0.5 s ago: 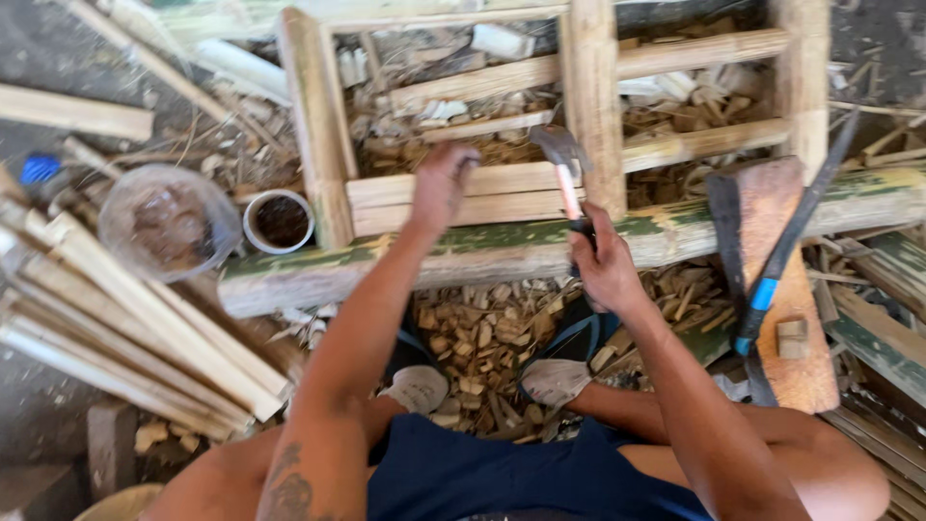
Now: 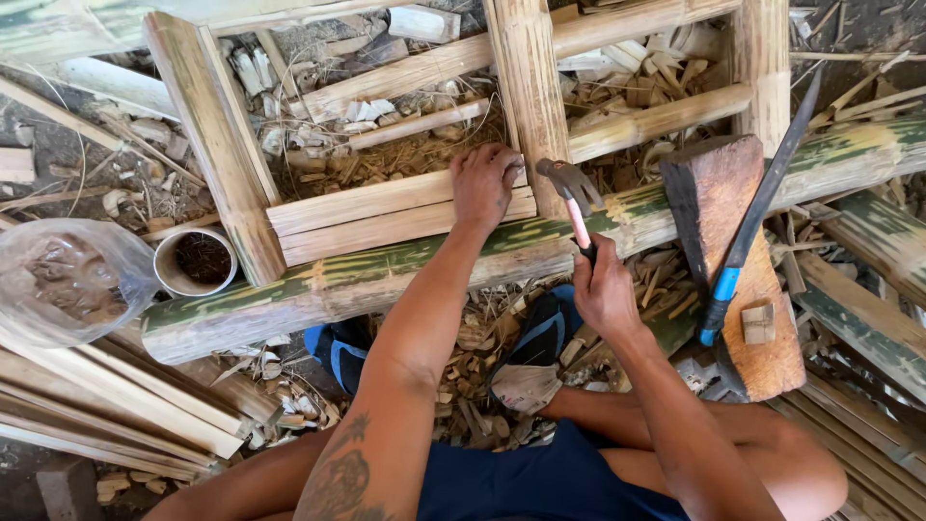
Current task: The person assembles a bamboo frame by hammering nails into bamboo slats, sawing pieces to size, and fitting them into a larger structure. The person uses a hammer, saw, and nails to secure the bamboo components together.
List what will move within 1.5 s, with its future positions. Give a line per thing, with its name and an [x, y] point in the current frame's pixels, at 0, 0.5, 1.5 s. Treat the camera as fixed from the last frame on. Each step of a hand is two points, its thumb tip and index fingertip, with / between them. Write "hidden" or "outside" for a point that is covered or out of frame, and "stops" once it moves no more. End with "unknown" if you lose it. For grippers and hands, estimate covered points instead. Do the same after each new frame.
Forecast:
claw hammer: [576, 210] [558, 208] [556, 184]
left hand: [517, 169]/[517, 163] [513, 170]/[515, 161] [480, 178]/[461, 149]
right hand: [579, 256]/[592, 237] [564, 245]/[578, 240] [566, 230]/[580, 228]

